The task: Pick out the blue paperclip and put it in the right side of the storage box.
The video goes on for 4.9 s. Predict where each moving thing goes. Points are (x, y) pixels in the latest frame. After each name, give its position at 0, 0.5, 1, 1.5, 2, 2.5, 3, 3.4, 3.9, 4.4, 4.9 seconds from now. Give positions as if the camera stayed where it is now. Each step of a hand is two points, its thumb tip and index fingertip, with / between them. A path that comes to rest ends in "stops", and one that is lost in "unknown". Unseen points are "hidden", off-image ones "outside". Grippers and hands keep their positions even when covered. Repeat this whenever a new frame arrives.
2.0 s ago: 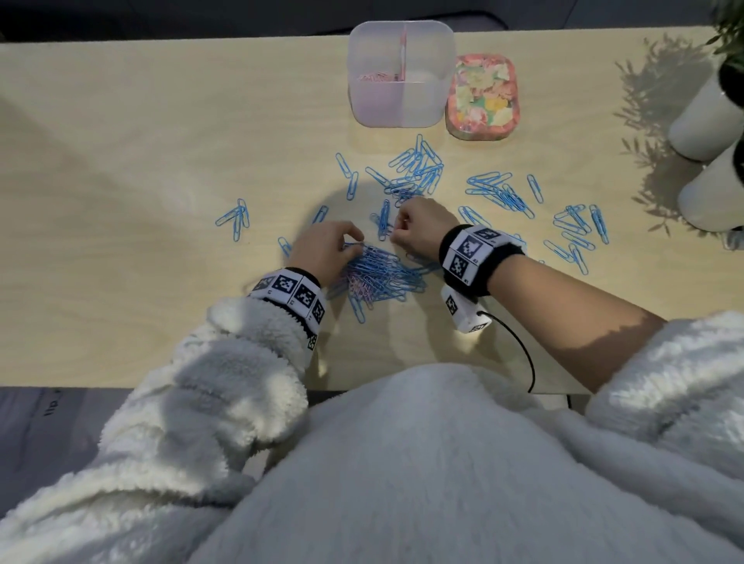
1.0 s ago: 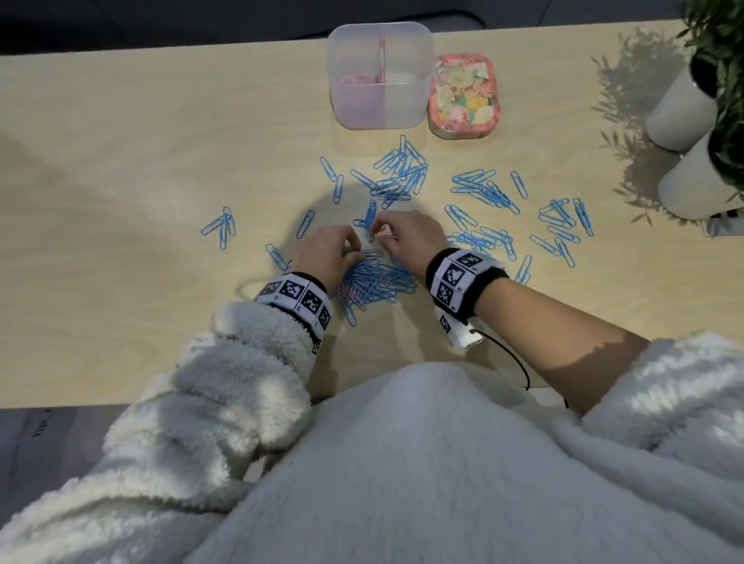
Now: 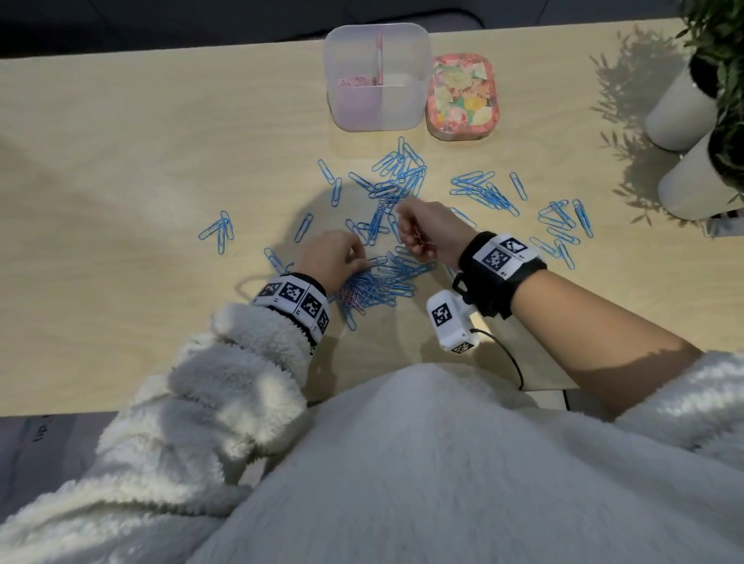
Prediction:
pink paperclip: (398, 212) (402, 170) (407, 128) hidden hidden hidden hidden hidden hidden hidden hidden
left hand: (371, 259)/(361, 256) (354, 243)/(354, 238) (361, 252)/(359, 255) (337, 144)/(333, 151) (364, 66)/(367, 53) (340, 247)/(343, 243) (352, 306)/(341, 294) (348, 307)/(352, 300) (364, 291)/(356, 280) (350, 271)/(359, 266) (413, 246)/(407, 249)
right hand: (392, 214)/(407, 229) (419, 244)/(421, 245) (413, 113)/(393, 112) (354, 26)/(359, 29) (434, 175)/(420, 168) (398, 294)/(397, 277) (359, 282)/(367, 267) (410, 255)/(410, 251) (382, 276)/(383, 271) (405, 283)/(405, 280) (454, 295)/(449, 296)

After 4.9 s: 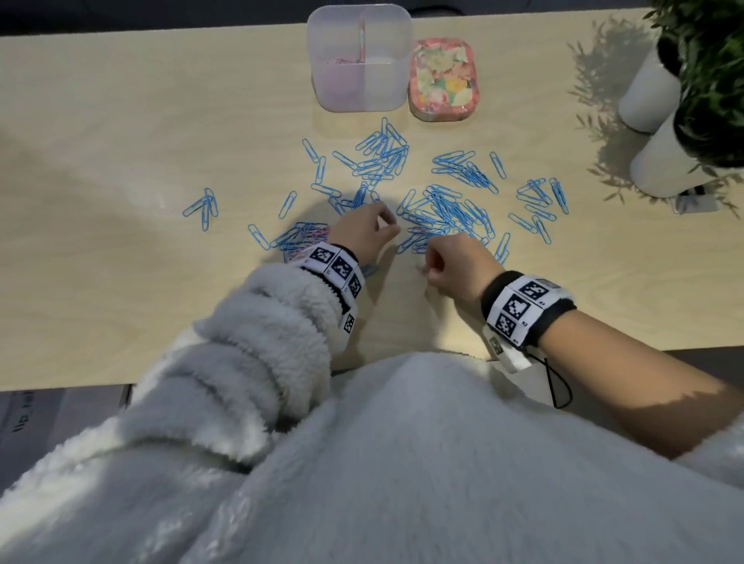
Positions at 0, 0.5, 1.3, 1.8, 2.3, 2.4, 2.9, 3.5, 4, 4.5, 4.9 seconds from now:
pink paperclip: hidden hidden (336, 288) (336, 288) (341, 284) (342, 283) (340, 288) (338, 280) (321, 234) hidden hidden
left hand: (396, 222)/(390, 225) (413, 223)/(413, 221) (293, 244)/(307, 237) (325, 244)/(307, 269) (344, 281)/(333, 285) (346, 289)/(334, 288) (337, 286)/(329, 292) (330, 283)/(329, 288) (315, 239)/(313, 243) (336, 43)/(328, 40) (332, 40)/(350, 41)
right hand: (435, 268)/(431, 270) (431, 227)/(434, 226) (360, 271)/(362, 261) (390, 246)/(392, 244) (397, 222)/(405, 235) (375, 227)/(391, 235) (354, 258)/(358, 260) (387, 241)/(391, 232) (365, 263)/(365, 261) (399, 258)/(403, 260) (412, 121)/(417, 122)

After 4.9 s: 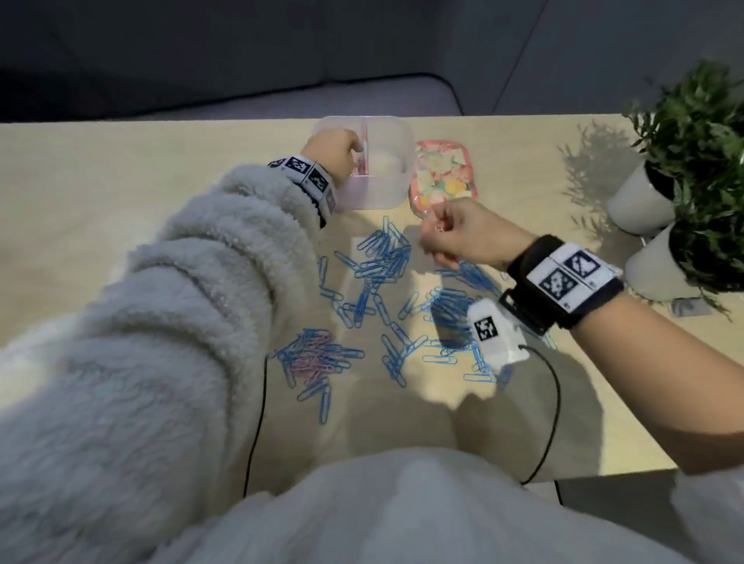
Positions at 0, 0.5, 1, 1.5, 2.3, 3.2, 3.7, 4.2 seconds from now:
pink paperclip: hidden hidden hidden hidden (358, 362) (361, 372) (403, 323) hidden
left hand: (341, 151)/(357, 148) (279, 301)/(295, 294) (290, 369)/(295, 354) (285, 380)/(291, 363) (321, 378)/(319, 373) (310, 351)/(297, 370) (319, 364)/(311, 363) (318, 357)/(317, 356)
right hand: (423, 241)/(430, 249) (349, 130)/(338, 144) (335, 247)/(321, 250) (381, 347)/(380, 346) (368, 337)/(366, 334) (364, 366)/(356, 363) (406, 320)/(403, 319) (378, 349)/(383, 341)

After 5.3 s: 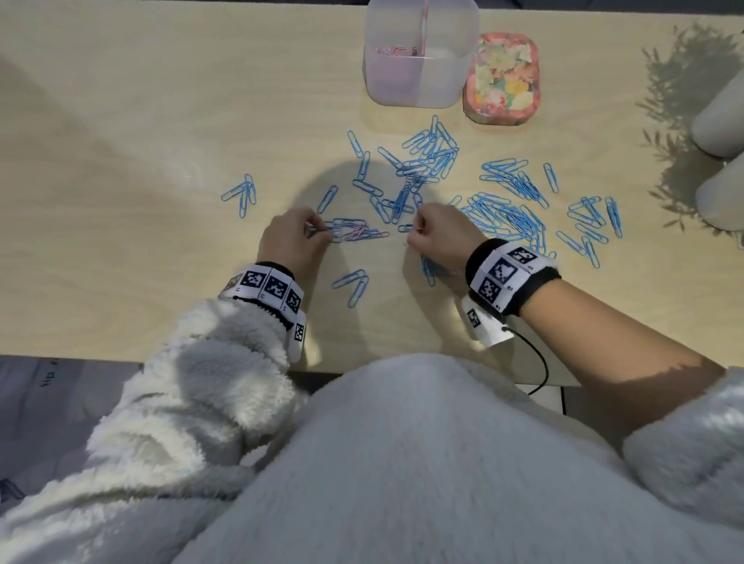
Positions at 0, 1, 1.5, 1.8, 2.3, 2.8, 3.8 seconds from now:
left hand: (330, 232)/(323, 230) (343, 231)/(338, 238) (311, 225)/(319, 216) (330, 218)/(324, 229) (338, 234)/(333, 238) (354, 128)/(349, 132) (311, 84)/(338, 75)
right hand: (414, 232)/(419, 240) (405, 231)/(410, 234) (349, 208)/(358, 212) (359, 210)/(363, 220) (371, 190)/(369, 191) (380, 219)/(386, 220) outside/(395, 11)

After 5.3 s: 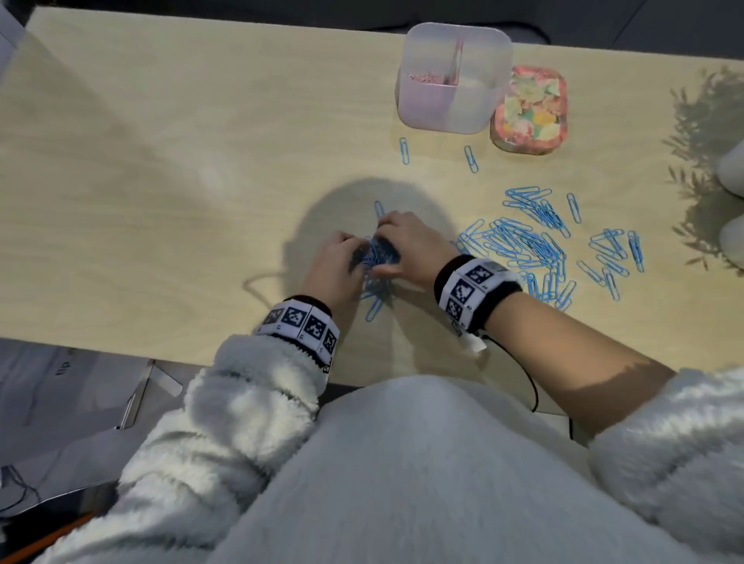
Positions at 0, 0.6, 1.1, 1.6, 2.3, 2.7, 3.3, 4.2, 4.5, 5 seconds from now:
bunch of blue paperclips: (381, 250) (393, 250) (457, 193) (476, 81) (476, 81) (476, 81) (476, 81) hidden hidden hidden
bunch of blue paperclips: hidden (377, 252) (388, 241) (426, 154) hidden hidden hidden hidden hidden hidden
bunch of blue paperclips: hidden hidden hidden hidden hidden hidden hidden (445, 225) (497, 97) (477, 78)
bunch of blue paperclips: hidden hidden hidden hidden hidden hidden hidden (401, 245) (403, 241) (443, 135)
blue paperclip: (405, 150) (405, 150) (405, 150) hidden hidden (414, 164) hidden hidden hidden hidden
blue paperclip: (471, 159) (471, 159) (471, 159) (471, 159) (471, 159) (455, 159) hidden hidden hidden hidden
left hand: (364, 264)/(366, 242) (378, 259)/(381, 230) (385, 244)/(393, 228) (421, 159)/(428, 142) (449, 76)/(437, 99) (417, 180)/(408, 155) (391, 317)/(372, 234) (390, 252)/(396, 243) (390, 245)/(398, 235) (436, 140)/(440, 132)
right hand: (372, 272)/(380, 245) (404, 253)/(394, 242) (461, 190)/(450, 185) (494, 51)/(485, 48) (522, 153)/(502, 153) (461, 165)/(457, 163) (405, 270)/(422, 231) (452, 225)/(442, 218) (492, 114)/(497, 101) (499, 44)/(489, 51)

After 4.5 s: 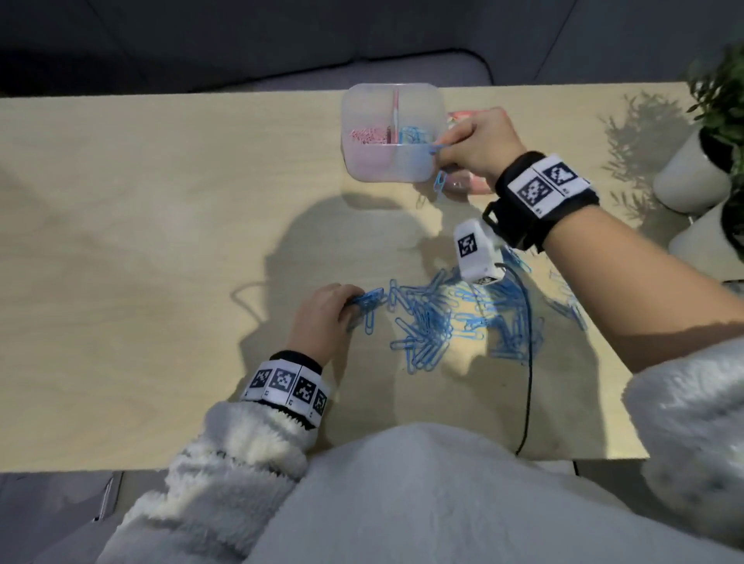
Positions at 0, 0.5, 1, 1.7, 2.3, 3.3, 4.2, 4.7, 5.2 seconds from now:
bunch of blue paperclips: (437, 151) (416, 131) hidden hidden hidden hidden hidden hidden hidden
bunch of blue paperclips: (367, 299) (391, 193) (426, 133) hidden hidden hidden hidden hidden hidden
bunch of blue paperclips: hidden hidden hidden hidden (382, 308) (431, 102) hidden hidden hidden
bunch of blue paperclips: hidden hidden hidden (356, 320) (366, 314) (370, 304) hidden hidden hidden
loose cluster of blue paperclips: (572, 287) (572, 287) (572, 287) (572, 287) (572, 287) (572, 287) (572, 287) (572, 287) (529, 292)
left hand: (354, 306)/(362, 294) (384, 200)/(388, 190) (427, 114)/(425, 121) (341, 337)/(345, 329) (371, 324)/(367, 311) (364, 308)/(363, 304) (355, 245)/(354, 237) (380, 326)/(377, 321) (422, 334)/(415, 273)
right hand: (435, 168)/(437, 157) (432, 99)/(424, 105) (493, 225)/(475, 220) (397, 294)/(392, 287) (396, 307)/(388, 303) (434, 120)/(436, 115) (577, 241)/(569, 237) (461, 274)/(453, 254) (516, 284)/(531, 277)

